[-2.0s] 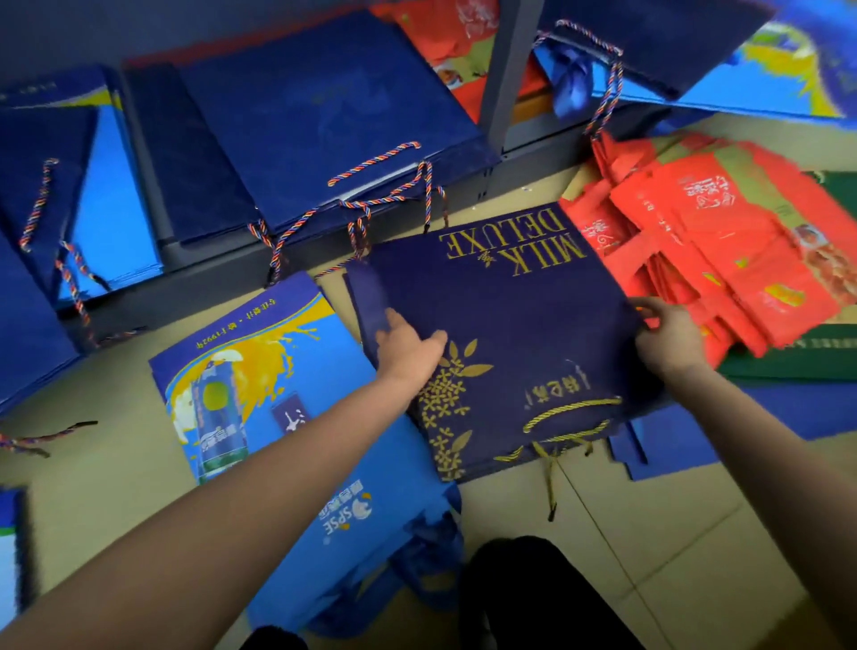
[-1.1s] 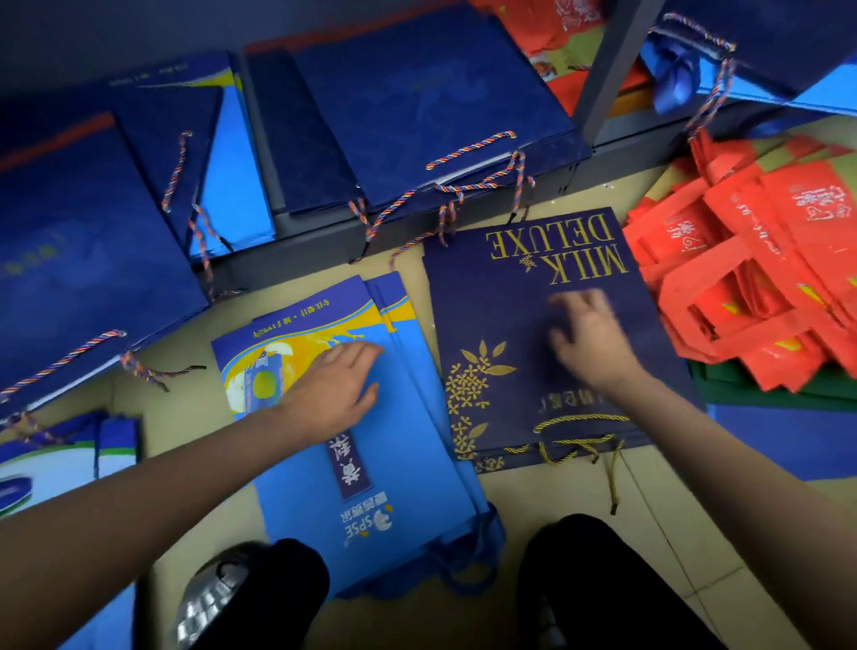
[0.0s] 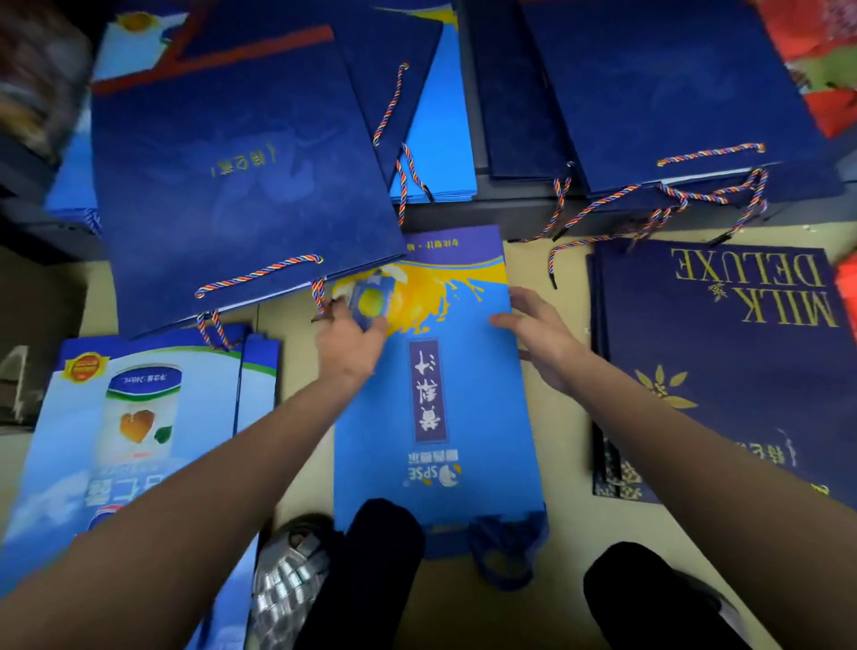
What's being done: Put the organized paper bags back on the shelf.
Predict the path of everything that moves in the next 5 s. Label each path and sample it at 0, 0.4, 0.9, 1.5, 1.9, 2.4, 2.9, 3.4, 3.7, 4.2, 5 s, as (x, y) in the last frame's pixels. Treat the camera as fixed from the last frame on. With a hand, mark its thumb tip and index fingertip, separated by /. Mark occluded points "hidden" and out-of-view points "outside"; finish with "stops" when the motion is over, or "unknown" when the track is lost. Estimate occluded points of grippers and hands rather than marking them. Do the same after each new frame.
navy paper bag with red edge: (244, 174) (244, 174) (307, 263) (544, 366) (605, 421) (638, 386) (626, 392) (626, 392) (626, 392) (626, 392) (750, 345)
navy paper bag with red edge: (375, 67) (375, 67) (375, 67) (375, 67) (333, 123) (381, 55) (363, 192) (271, 87) outside (693, 85) (693, 85)
blue pear juice paper bag: (442, 127) (442, 127) (442, 127) (442, 127) (442, 127) (442, 127) (442, 127) (442, 127) (442, 127) (458, 144) (468, 107)
left hand: (374, 318)/(347, 303) (365, 295)/(377, 242) (438, 344)/(470, 324) (418, 284)/(402, 232) (428, 213)/(436, 164) (399, 194)/(464, 99) (434, 305)/(472, 272) (314, 267)/(360, 239) (519, 184)/(570, 147) (545, 239)/(553, 203) (622, 284)/(603, 224)
right hand: (494, 317)/(496, 296) (498, 284)/(503, 252) (501, 254)/(498, 226) (704, 309)/(686, 285) (705, 347)/(677, 311) (781, 378)/(766, 334) (530, 186)/(577, 150) (472, 117)/(503, 27) (782, 119)/outside (771, 190)/(809, 166) outside

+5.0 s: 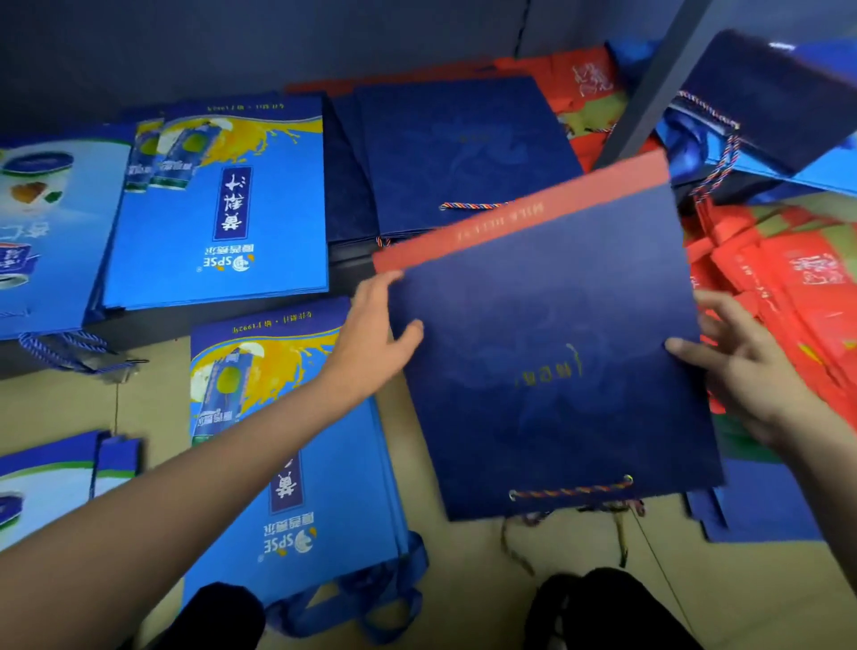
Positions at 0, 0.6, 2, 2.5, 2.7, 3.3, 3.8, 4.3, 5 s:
stack of blue pear juice bags with ribbon handles: (292, 456) (292, 456) (292, 456) (292, 456) (292, 456) (292, 456) (280, 452) (300, 470) (144, 194)
navy paper bag with red edge: (552, 348) (470, 183) (437, 140) stops
blue pear juice paper bag: (234, 201) (229, 198) (64, 178) (187, 187) (185, 187) (134, 156) (164, 198) (164, 198) hidden
stack of blue pear juice paper bags: (134, 214) (134, 214) (134, 214) (134, 214) (137, 267) (132, 229) (200, 281) (200, 281) hidden
left hand: (417, 322)/(401, 272) (290, 300)/(291, 247) (103, 310)/(84, 268) (153, 291)/(140, 250) (141, 295)/(124, 242) (95, 258)/(66, 223) (237, 444)/(194, 415) (238, 488)/(193, 426) (136, 254)/(101, 237)
right hand: (660, 346)/(674, 309) (394, 265)/(392, 197) (134, 249)/(152, 166) (275, 240)/(305, 199) (276, 280)/(278, 209) (258, 216)/(240, 165) (323, 413)/(355, 359) (375, 432)/(406, 366) (247, 245)/(273, 201)

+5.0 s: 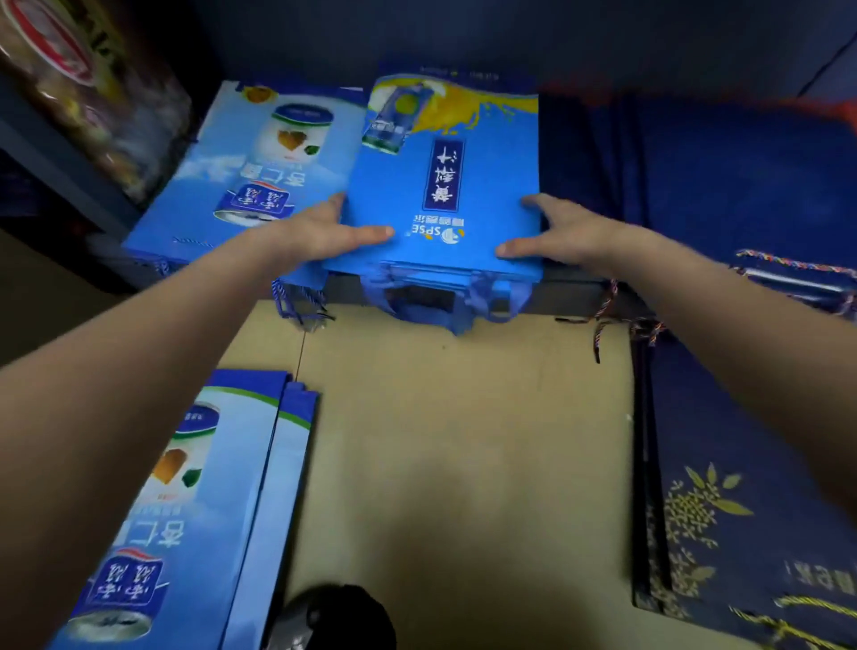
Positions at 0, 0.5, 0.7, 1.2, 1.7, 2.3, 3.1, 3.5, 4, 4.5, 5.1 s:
stack of light blue almond drink bags: (174, 516) (174, 516) (174, 516) (106, 566) (133, 554) (83, 572) (18, 575) (84, 309) (172, 216) (162, 201) (207, 156)
left hand: (397, 226)/(354, 198) (371, 250)/(354, 191) (315, 251)/(303, 207) (146, 527)/(67, 497) (190, 491)/(126, 454) (135, 494)/(76, 502) (67, 466)/(69, 465) (87, 250)/(73, 219) (219, 332)/(199, 233) (227, 349)/(217, 242) (234, 271)/(236, 191)
right hand: (497, 245)/(521, 202) (523, 265)/(525, 198) (523, 258)/(516, 202) (252, 463)/(301, 401) (275, 460)/(329, 413) (217, 464)/(284, 399) (254, 492)/(255, 415) (316, 281)/(334, 196) (289, 247)/(317, 196) (265, 328)/(261, 233) (300, 267)/(289, 198)

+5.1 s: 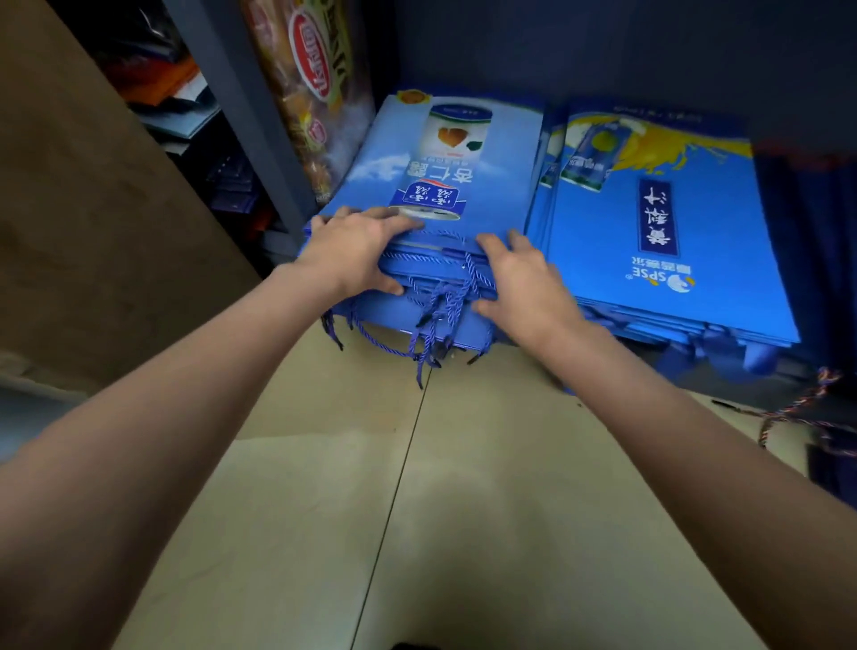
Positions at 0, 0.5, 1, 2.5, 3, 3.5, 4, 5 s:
stack of light blue almond drink bags: (442, 188) (446, 184) (451, 175) (696, 202) (696, 202) (696, 202) (696, 202) hidden
stack of navy paper bags with striped cords: (817, 255) (817, 255) (817, 255) outside outside outside outside outside
left hand: (402, 292)/(419, 214) (399, 344)/(427, 216) (406, 292)/(415, 192) outside (844, 376)/outside (819, 387)/outside (851, 385)/outside outside
right hand: (472, 302)/(475, 231) (448, 357)/(464, 230) (482, 311)/(475, 213) outside outside outside outside outside

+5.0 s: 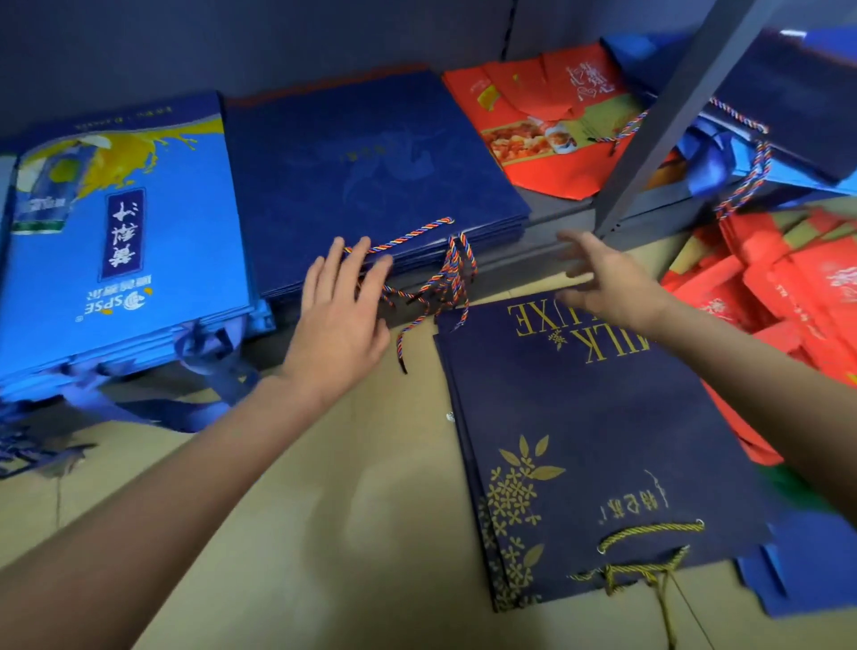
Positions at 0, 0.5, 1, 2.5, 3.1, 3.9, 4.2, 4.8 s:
stack of dark Milk Deluxe bags with gold print: (596, 442) (591, 440) (543, 473) (515, 488) stops
navy paper bag with red edge: (783, 94) (783, 94) (783, 94) (769, 120) (750, 424) (566, 322) (555, 228) (380, 166)
left hand: (372, 314)/(376, 258) (511, 439)/(470, 390) (476, 463)/(444, 395) (594, 243)/(626, 204) (623, 372)/(635, 327) (522, 381)/(530, 349) (444, 320)/(436, 259) (351, 257)/(348, 207)
right hand: (556, 297)/(558, 235) (648, 456)/(683, 398) (617, 445)/(630, 391) (807, 190)/outside outside (733, 475)/(795, 402) (761, 332)/(801, 223) (547, 146)/(523, 148)

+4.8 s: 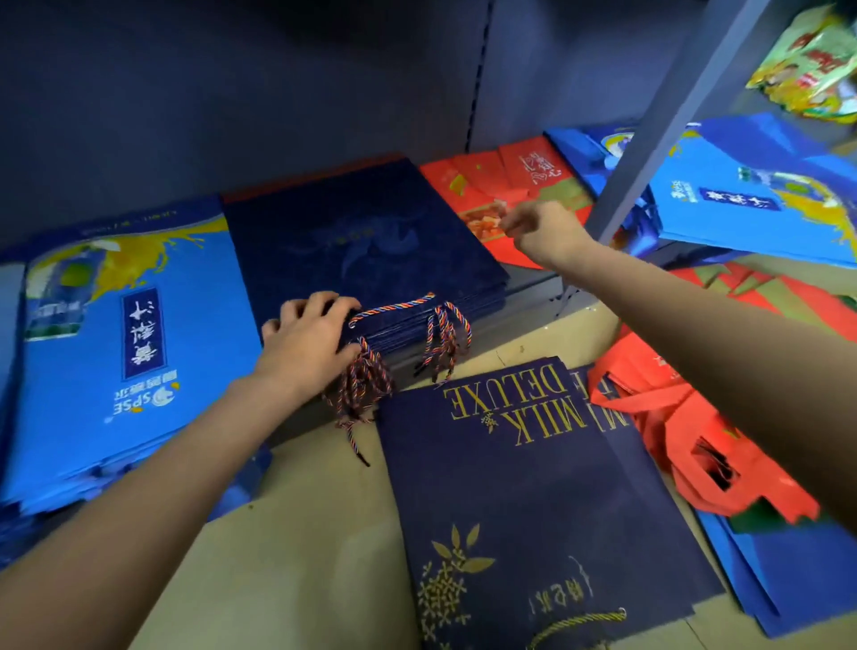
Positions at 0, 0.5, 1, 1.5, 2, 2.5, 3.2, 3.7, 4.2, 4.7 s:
stack of navy paper bags with striped cords: (362, 248) (346, 271) (331, 265) stops
navy paper bag with red edge: (362, 241) (344, 261) (332, 255) stops
red congee tote bag: (502, 198) (510, 198) (502, 153) (593, 371) (587, 466) (566, 463) (550, 475) (550, 475) (537, 477) (523, 502)
bunch of red congee tote bags: (723, 402) (723, 402) (723, 402) (723, 402) (781, 377) (786, 369) (748, 389) (737, 365) outside outside
left hand: (362, 341)/(356, 296) (446, 324)/(431, 285) (451, 291)/(433, 286) (477, 269)/(484, 270) (597, 393)/(600, 365) (590, 479)/(597, 426) (658, 401)/(657, 374) (644, 409)/(682, 373) (599, 469)/(595, 434) (518, 337)/(505, 338)
right hand: (520, 236)/(500, 237) (503, 272)/(511, 236) (549, 191)/(527, 173) (793, 358)/(734, 337) (782, 459)/(812, 411) (834, 428)/(812, 385) (837, 442)/outside (789, 410)/(834, 419) outside outside

